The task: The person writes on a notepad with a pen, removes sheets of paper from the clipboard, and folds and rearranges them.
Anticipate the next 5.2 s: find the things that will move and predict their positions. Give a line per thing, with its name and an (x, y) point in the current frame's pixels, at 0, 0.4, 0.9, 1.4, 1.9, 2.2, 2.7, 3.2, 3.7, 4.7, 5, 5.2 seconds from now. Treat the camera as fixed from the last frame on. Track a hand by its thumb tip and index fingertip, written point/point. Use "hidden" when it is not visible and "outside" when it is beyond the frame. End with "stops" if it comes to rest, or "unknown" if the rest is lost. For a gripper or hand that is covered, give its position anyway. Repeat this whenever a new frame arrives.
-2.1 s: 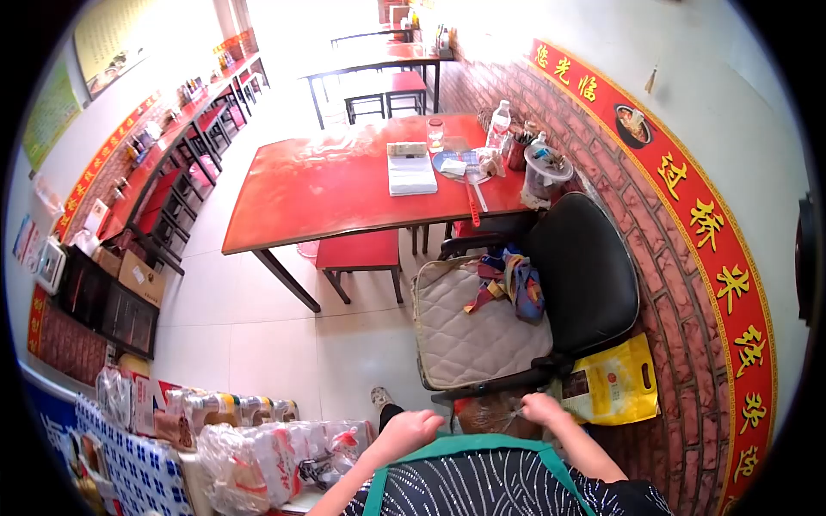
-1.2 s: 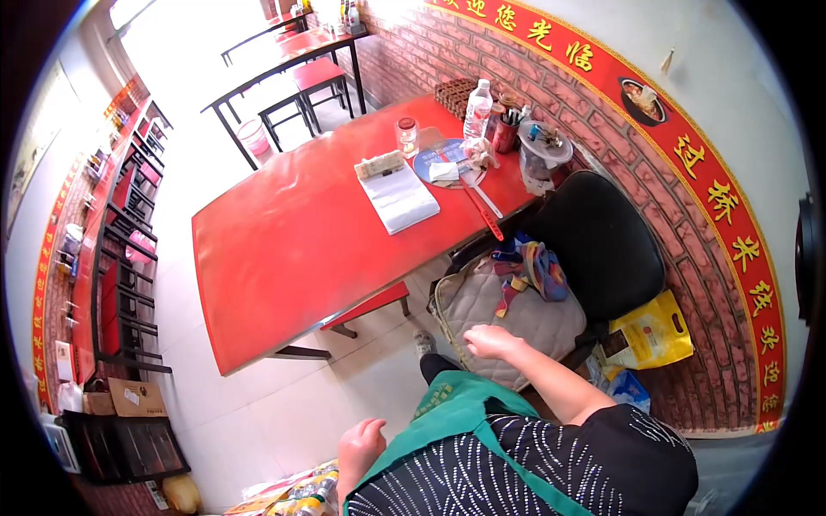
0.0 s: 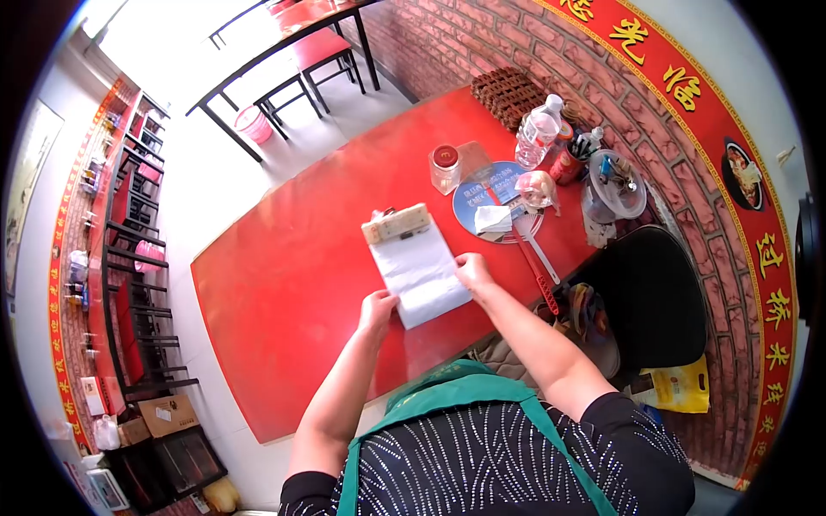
clipboard with white notepad: (414, 266) (351, 313) (353, 310) (353, 307) (347, 300) stops
clear pen with black grip: (408, 235) (342, 286) stops
left hand: (399, 296)/(401, 291) (343, 346)/(346, 343) (341, 345)/(340, 344) (341, 343)/(341, 338) (367, 342)/(362, 325) (367, 345)/(361, 334) (363, 349)/(355, 337) (372, 352)/(365, 344) (347, 355)/(340, 347) (376, 361)/(367, 341) (373, 362)/(365, 349) (367, 348)/(360, 338)
right hand: (452, 270)/(450, 264) (396, 309)/(392, 302) (417, 312)/(410, 307) (417, 314)/(409, 312) (385, 333)/(378, 323) (380, 343)/(377, 332) (377, 349)/(374, 338) (377, 348)/(374, 336) (357, 365)/(347, 349) (381, 355)/(375, 346) (385, 354)/(380, 343) (379, 348)/(377, 337)

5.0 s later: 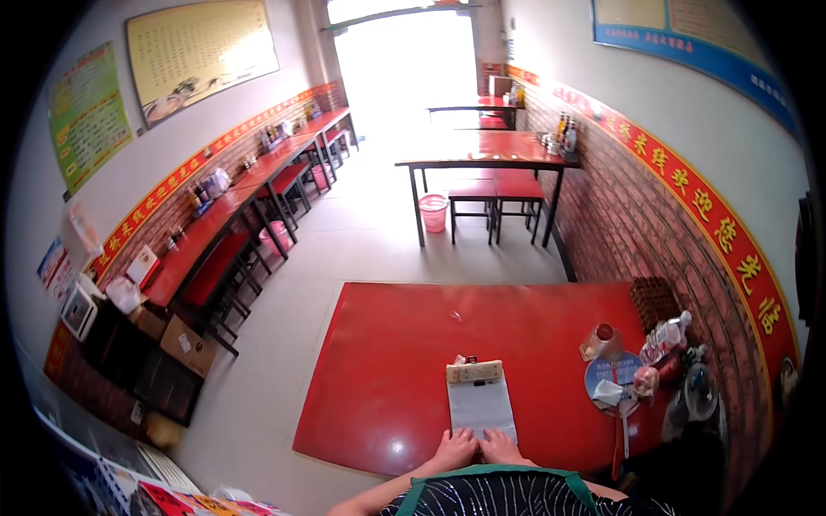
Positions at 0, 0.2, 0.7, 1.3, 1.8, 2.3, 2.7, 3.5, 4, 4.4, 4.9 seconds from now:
left hand: (473, 453)/(471, 440) (478, 439)/(477, 430) (475, 450)/(472, 443) (464, 454)/(470, 444) (466, 421)/(466, 409) (474, 415)/(467, 393) (475, 417)/(465, 393) (467, 383)/(475, 365) (475, 393)/(475, 387) (483, 393)/(480, 391) (481, 394)/(481, 395)
right hand: (482, 453)/(482, 443) (480, 446)/(484, 437) (482, 449)/(483, 438) (487, 455)/(483, 437) (493, 432)/(496, 414) (481, 412)/(484, 393) (483, 413)/(486, 392) (491, 424)/(487, 406) (494, 428)/(487, 406) (493, 428)/(487, 406) (496, 415)/(488, 411)

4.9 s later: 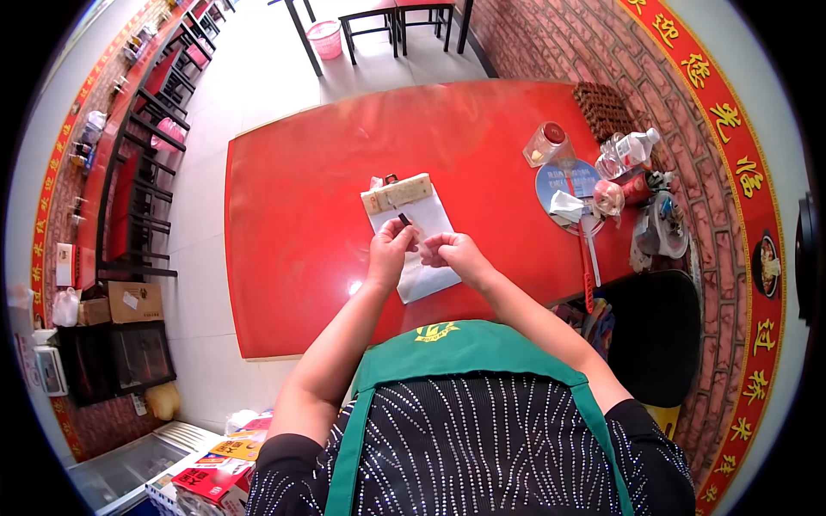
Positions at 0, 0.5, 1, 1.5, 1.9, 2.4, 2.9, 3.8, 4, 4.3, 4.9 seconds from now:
clear pen with black grip: (410, 228) (425, 235) (432, 253) (429, 255) (440, 255) (456, 252) (452, 246) (429, 238) (428, 242) (424, 245) (431, 253)
left hand: (410, 225)/(411, 225) (424, 235)/(428, 221) (414, 231)/(423, 216) (403, 227)/(422, 213) (401, 220)/(422, 215) (418, 227)/(434, 217) (403, 213)/(425, 204) (370, 215)/(400, 202) (387, 218)/(406, 205) (391, 212)/(408, 207) (409, 219)/(439, 210)
right hand: (437, 248)/(426, 245) (442, 268)/(435, 264) (445, 287)/(440, 293) (439, 295)/(449, 293) (454, 291)/(459, 270) (479, 279)/(478, 270) (480, 267)/(470, 274) (453, 266)/(457, 259) (452, 265)/(450, 266) (447, 264)/(447, 272) (451, 266)/(441, 282)

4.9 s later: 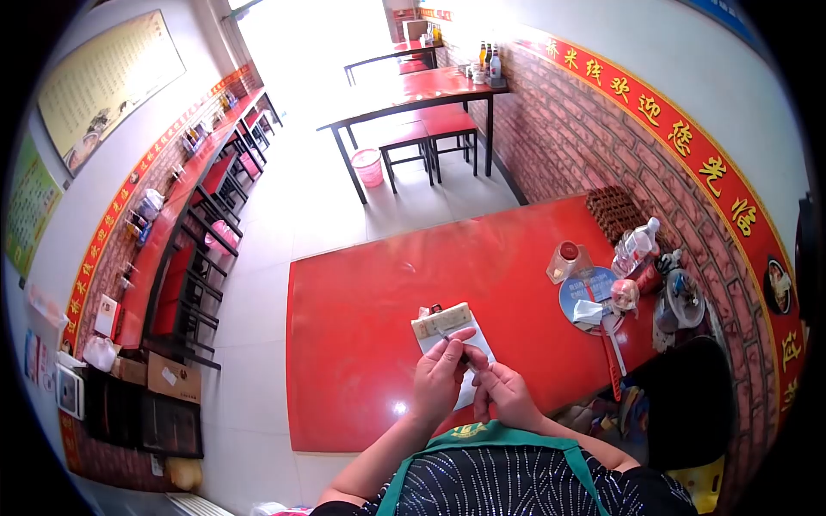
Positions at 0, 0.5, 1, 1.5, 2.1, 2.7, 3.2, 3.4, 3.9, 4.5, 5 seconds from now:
left hand: (453, 340)/(473, 332) (446, 340)/(465, 339) (452, 345)/(471, 339) (466, 353)/(483, 348) (472, 362)/(486, 358) (466, 356)/(479, 360) (468, 362)/(483, 363) (456, 351)/(473, 353) (468, 364)/(484, 365) (465, 360)/(481, 358) (478, 373)/(490, 370)
right hand: (483, 371)/(477, 384) (483, 377)/(476, 388) (476, 386)/(473, 386) (480, 385)/(470, 386) (479, 392)/(470, 394) (473, 400)/(466, 402) (472, 393)/(465, 395) (466, 400)/(461, 403) (474, 398)/(468, 404) stops

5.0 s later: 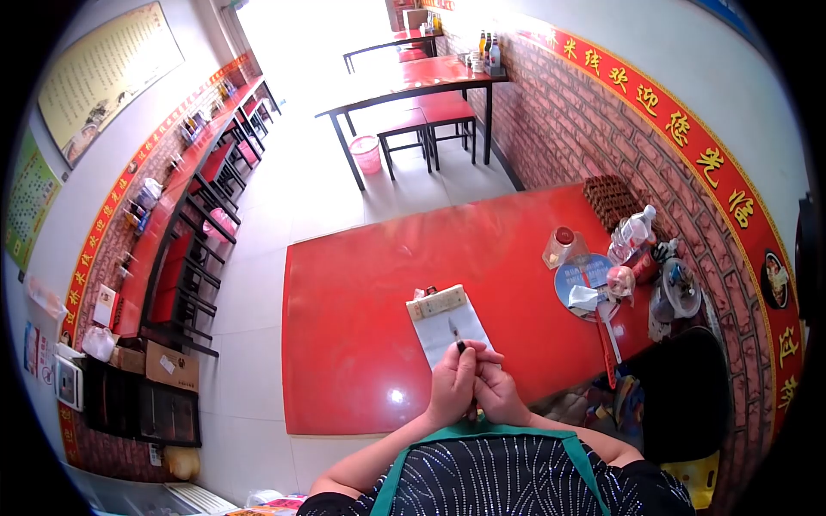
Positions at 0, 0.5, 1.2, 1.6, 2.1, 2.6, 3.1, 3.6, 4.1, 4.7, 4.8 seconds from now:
clear pen with black grip: (465, 355) (462, 365) (440, 314) (440, 314) (440, 314) (440, 314) (441, 318) (457, 318) (465, 317) stops
left hand: (470, 351)/(483, 349) (451, 357)/(461, 355) (426, 408)/(432, 403) (412, 436)/(421, 436) (443, 429)/(451, 429) (420, 349)/(423, 345) (436, 356)/(440, 348) (437, 357)/(439, 351) stops
right hand: (468, 378)/(459, 380) (467, 376)/(466, 378) (461, 320)/(458, 301) (487, 392)/(484, 393) (480, 432)/(474, 438) (466, 346)/(466, 345) (444, 322)/(441, 316) (458, 317)/(454, 308) (453, 316)/(451, 316) (451, 323)/(450, 319) (449, 322)/(449, 319)

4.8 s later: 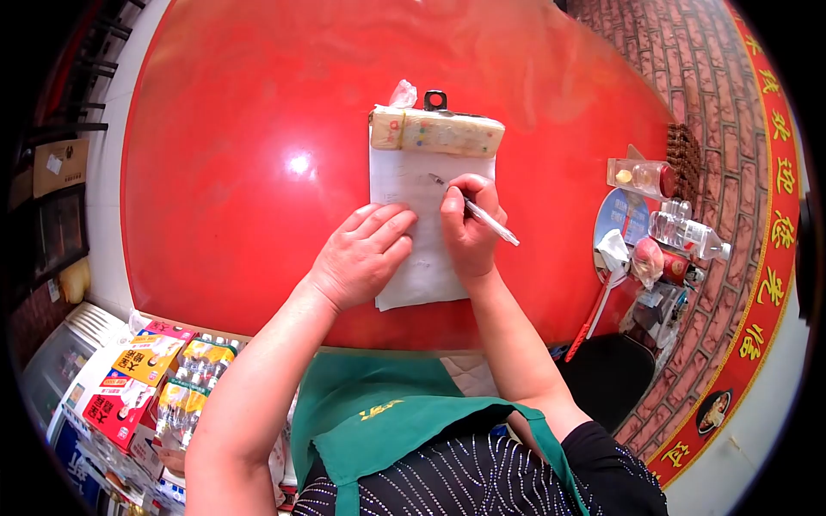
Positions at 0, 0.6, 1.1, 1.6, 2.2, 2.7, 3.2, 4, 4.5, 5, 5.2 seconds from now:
clear pen with black grip: (476, 210) (485, 229) (482, 232) (481, 287) (490, 250) (468, 269) (483, 231) (483, 232) (485, 236) (479, 280) (442, 308)
left hand: (397, 246)/(396, 244) (391, 244)/(410, 230) (381, 234)/(395, 212) (377, 226)/(385, 202) (376, 225)/(384, 203) (375, 224)/(383, 200) (393, 226)/(394, 184) (391, 227)/(393, 187) (376, 224)/(384, 189) stops
right hand: (449, 191)/(454, 186) (460, 205)/(456, 196) (461, 208)/(463, 199) (458, 264)/(464, 261) (457, 242)/(462, 238) (445, 249)/(449, 237) (453, 224)/(456, 215) (454, 224)/(459, 210) (453, 234)/(453, 224) (461, 260)/(462, 255) (433, 313)/(430, 298)

